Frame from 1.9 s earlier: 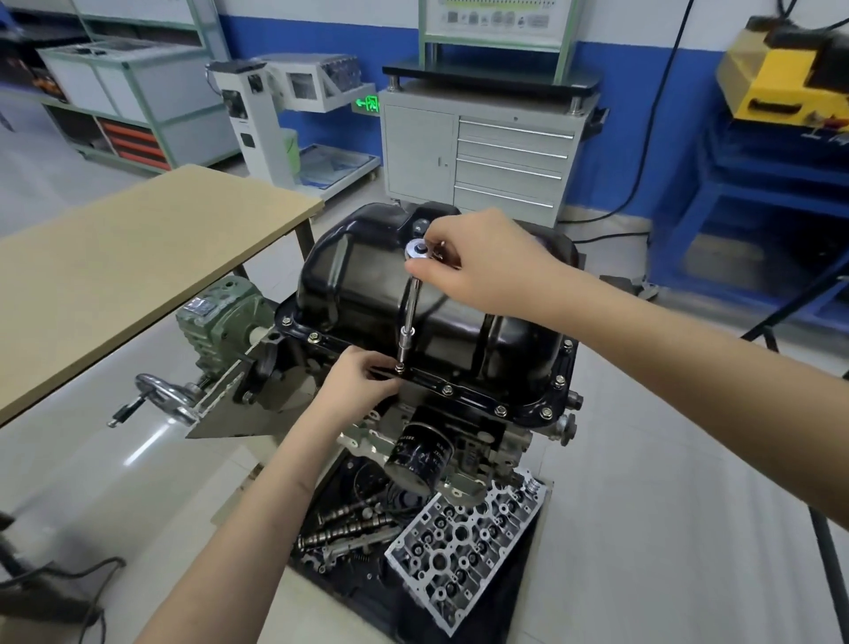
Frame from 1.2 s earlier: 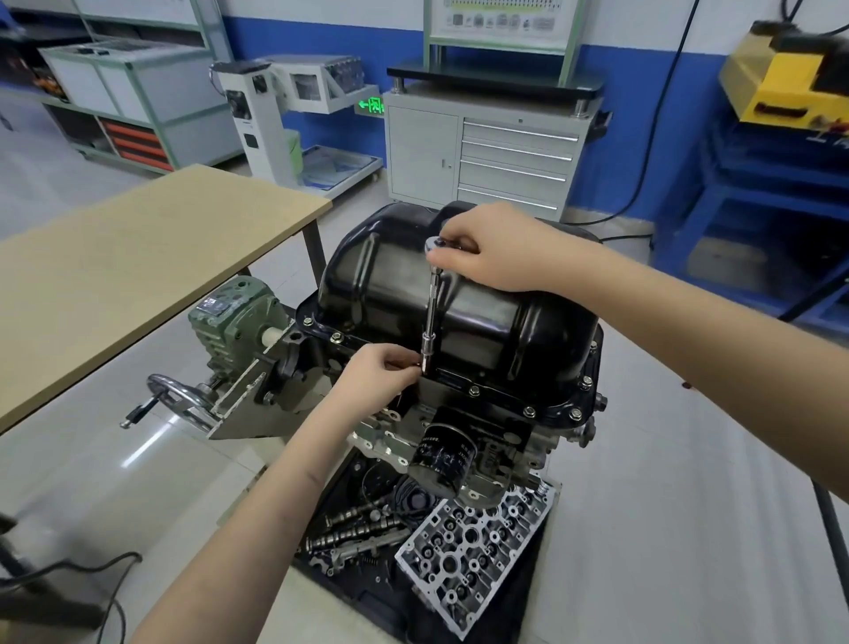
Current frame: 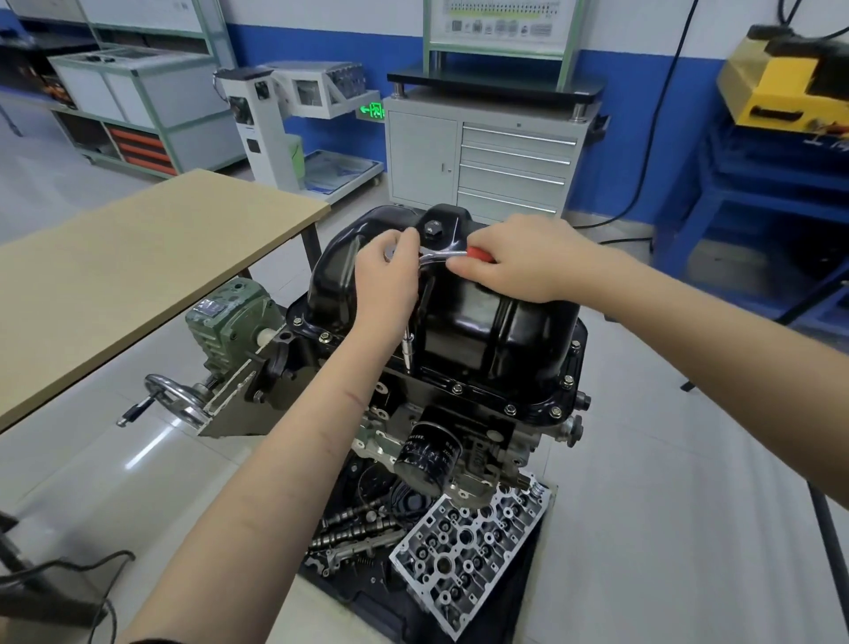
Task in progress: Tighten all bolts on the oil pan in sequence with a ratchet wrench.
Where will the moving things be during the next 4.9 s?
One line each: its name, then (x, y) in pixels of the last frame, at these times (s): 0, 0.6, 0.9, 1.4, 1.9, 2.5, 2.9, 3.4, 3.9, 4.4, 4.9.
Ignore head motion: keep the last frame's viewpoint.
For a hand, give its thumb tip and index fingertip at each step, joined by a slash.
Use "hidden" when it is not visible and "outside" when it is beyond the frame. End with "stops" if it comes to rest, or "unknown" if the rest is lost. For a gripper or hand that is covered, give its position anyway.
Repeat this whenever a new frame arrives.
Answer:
red-handled ratchet wrench with extension and socket: (432, 256) (432, 256) (429, 242) (437, 265) (406, 270) (427, 249) (423, 240) (420, 244) (428, 258) (428, 269) (467, 208)
left hand: (408, 233)/(406, 256) (400, 215)/(424, 260) (421, 287)/(426, 297) (424, 297)/(423, 315) (408, 302)/(413, 338) (409, 329)/(412, 318) (413, 327)/(410, 331) (411, 289)/(409, 302) (421, 304)/(430, 308) (422, 303)/(428, 315) (413, 359)/(406, 357)
right hand: (444, 255)/(492, 271) (459, 268)/(457, 266) (473, 243)/(463, 231) (462, 273)/(509, 299) (384, 298)/(394, 313) (462, 268)/(470, 276) (466, 238)/(434, 222) (451, 237)/(427, 231) (446, 253)/(476, 267) (438, 282)/(467, 310) (494, 223)/(520, 254)

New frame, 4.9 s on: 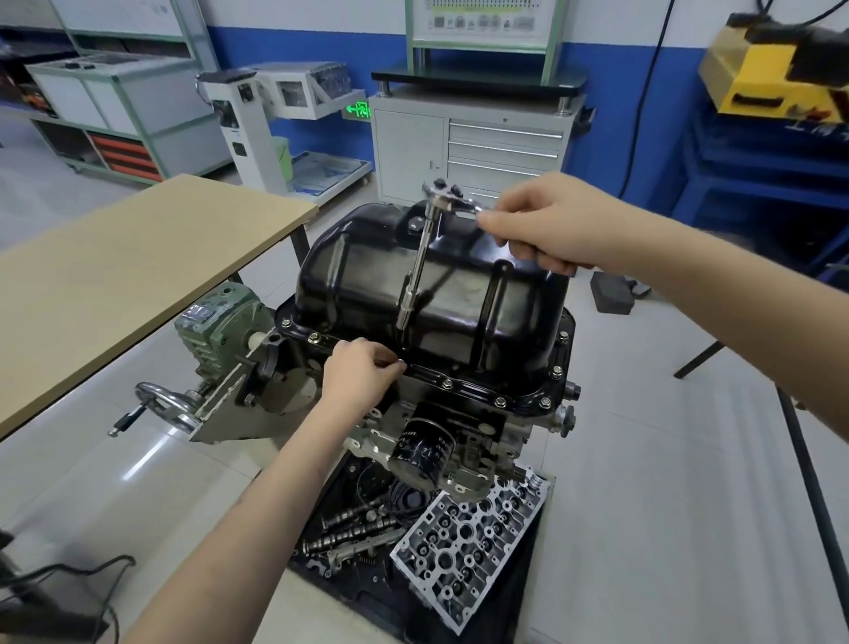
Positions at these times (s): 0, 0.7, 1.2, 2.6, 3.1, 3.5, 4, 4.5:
red-handled ratchet wrench with extension and socket: (446, 203) (558, 226) (625, 242) (586, 261) (595, 260) (628, 279) (636, 274) (584, 262)
left hand: (402, 356)/(396, 355) (494, 293)/(501, 273) (598, 302)/(618, 294) (590, 286)/(573, 303) (596, 279)/(577, 306) (587, 280)/(578, 306) (588, 280)/(572, 306) (589, 286)/(565, 309)
right hand: (474, 217)/(500, 247) (593, 241)/(615, 278) (670, 246)/(697, 270) (608, 269)/(576, 265) (595, 280)/(576, 259) (589, 279)/(591, 247) (601, 275)/(589, 251) (588, 277)/(595, 262)

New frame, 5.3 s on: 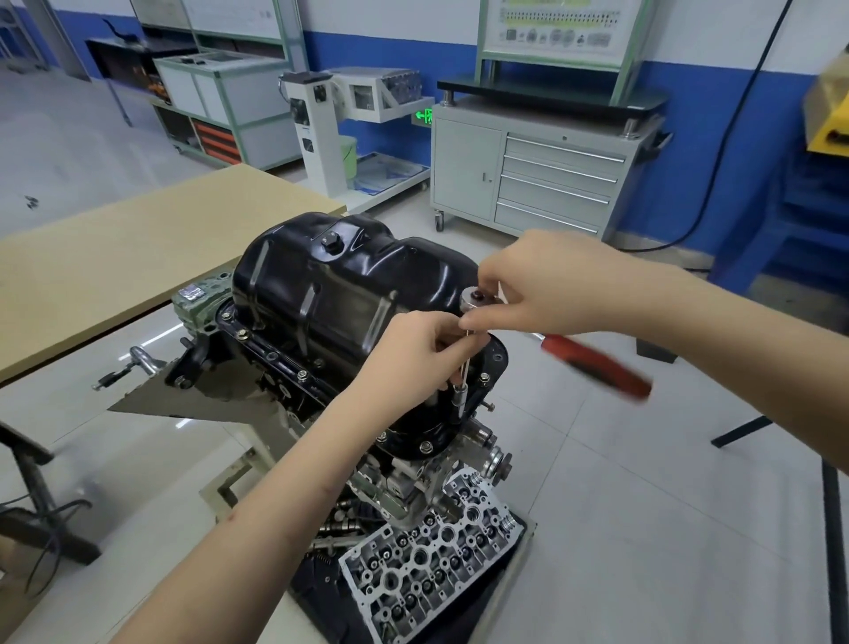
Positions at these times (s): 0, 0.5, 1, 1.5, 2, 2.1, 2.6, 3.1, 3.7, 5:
red-handled ratchet wrench with extension and socket: (535, 336) (533, 337) (473, 302) (475, 299) (474, 299) (536, 339) (474, 300) (476, 303) (510, 343) (486, 310)
right hand: (451, 316)/(485, 295) (451, 326)/(488, 301) (457, 316)/(483, 297) (460, 311)/(486, 301) (457, 317)/(467, 301) (448, 319)/(491, 302) (452, 312)/(496, 303) (460, 318)/(488, 306) (442, 317)/(499, 312) (467, 330)/(484, 309)

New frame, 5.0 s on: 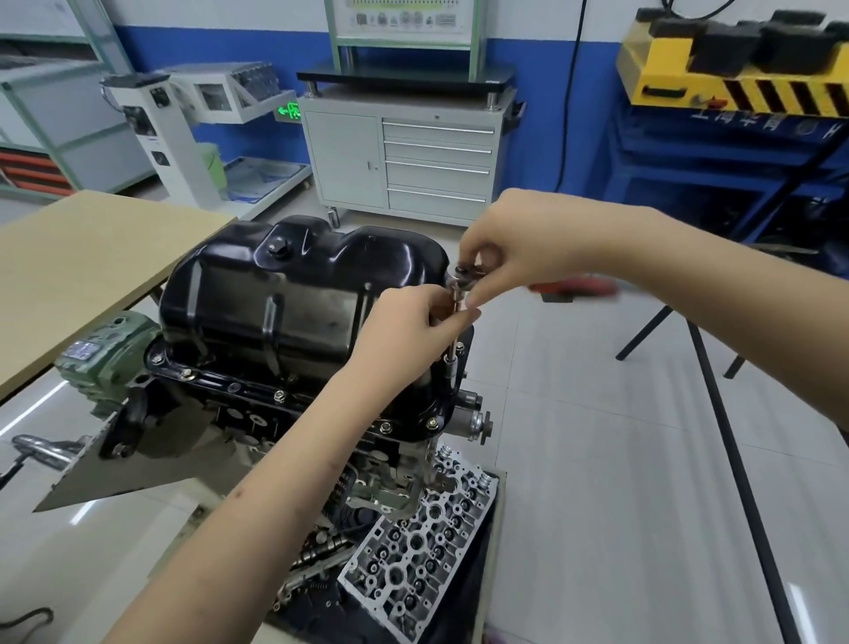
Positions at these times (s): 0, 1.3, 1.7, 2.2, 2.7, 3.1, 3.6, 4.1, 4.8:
right hand: (456, 300)/(464, 277) (449, 298)/(482, 287) (445, 301)/(472, 273) (458, 301)/(464, 278) (467, 291)/(455, 276) (474, 286)/(449, 281) (468, 295)/(450, 285) (457, 300)/(453, 282) (465, 293)/(435, 281)

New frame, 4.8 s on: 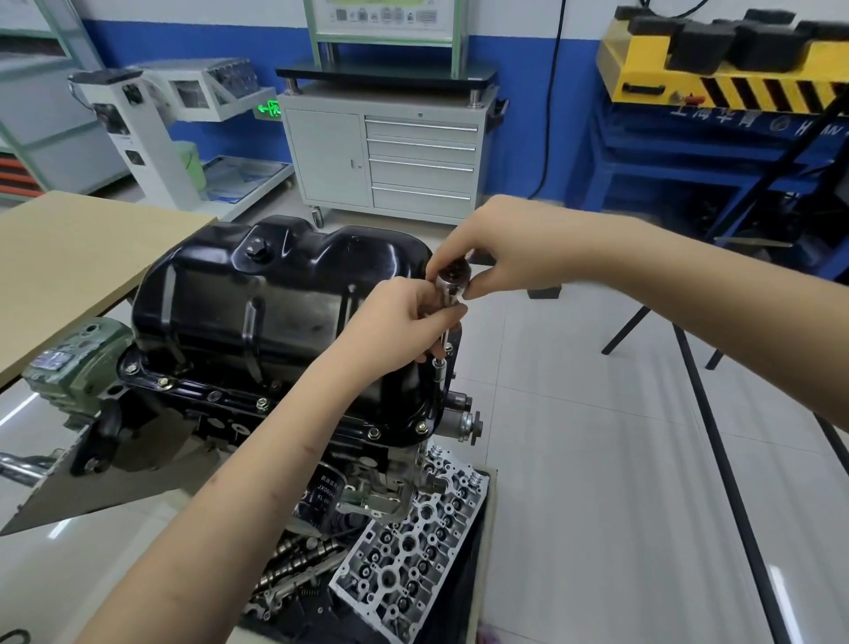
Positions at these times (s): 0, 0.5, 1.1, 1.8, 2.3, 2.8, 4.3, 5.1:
right hand: (453, 294)/(422, 282) (453, 298)/(429, 283) (443, 301)/(447, 276) (415, 299)/(452, 277) (429, 301)/(461, 287) (454, 291)/(436, 284) (414, 294)/(455, 299) (423, 279)/(451, 284)

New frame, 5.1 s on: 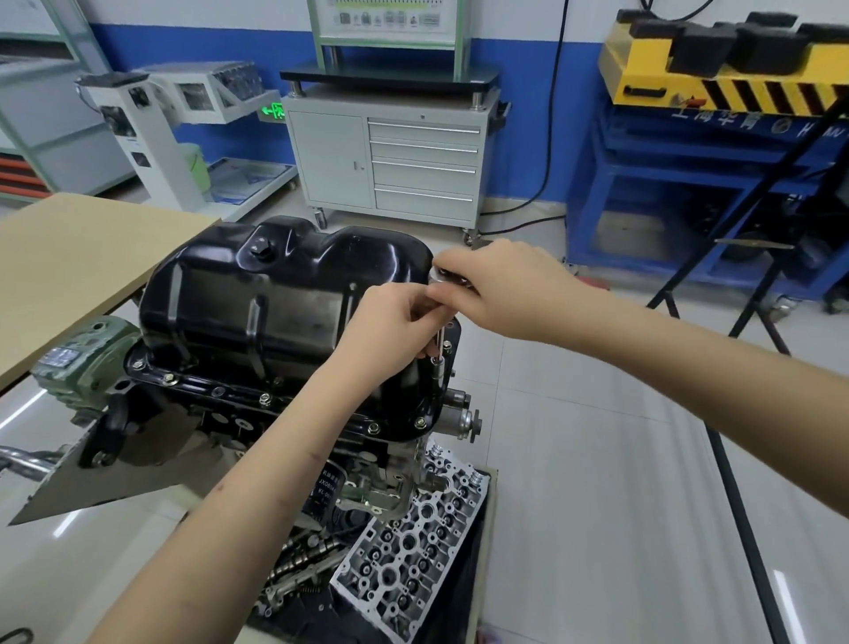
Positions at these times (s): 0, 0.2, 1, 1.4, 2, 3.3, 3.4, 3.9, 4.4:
red-handled ratchet wrench with extension and socket: (447, 277) (442, 275) (436, 279) (453, 273) (452, 279) (486, 234) (485, 236) (485, 229) (480, 229)
left hand: (446, 301)/(445, 327) (433, 305)/(442, 329) (418, 315)/(438, 326) (443, 305)/(433, 332) (445, 302)/(438, 321) (480, 259)/(446, 258) (477, 259)/(443, 256) (478, 256)/(444, 252) (474, 249)/(441, 252)
right hand: (421, 277)/(449, 282) (419, 269)/(449, 280) (411, 275)/(433, 288) (410, 264)/(441, 280) (408, 266)/(432, 282) (452, 232)/(469, 248) (450, 234)/(471, 249) (450, 229)/(472, 244) (447, 226)/(464, 242)

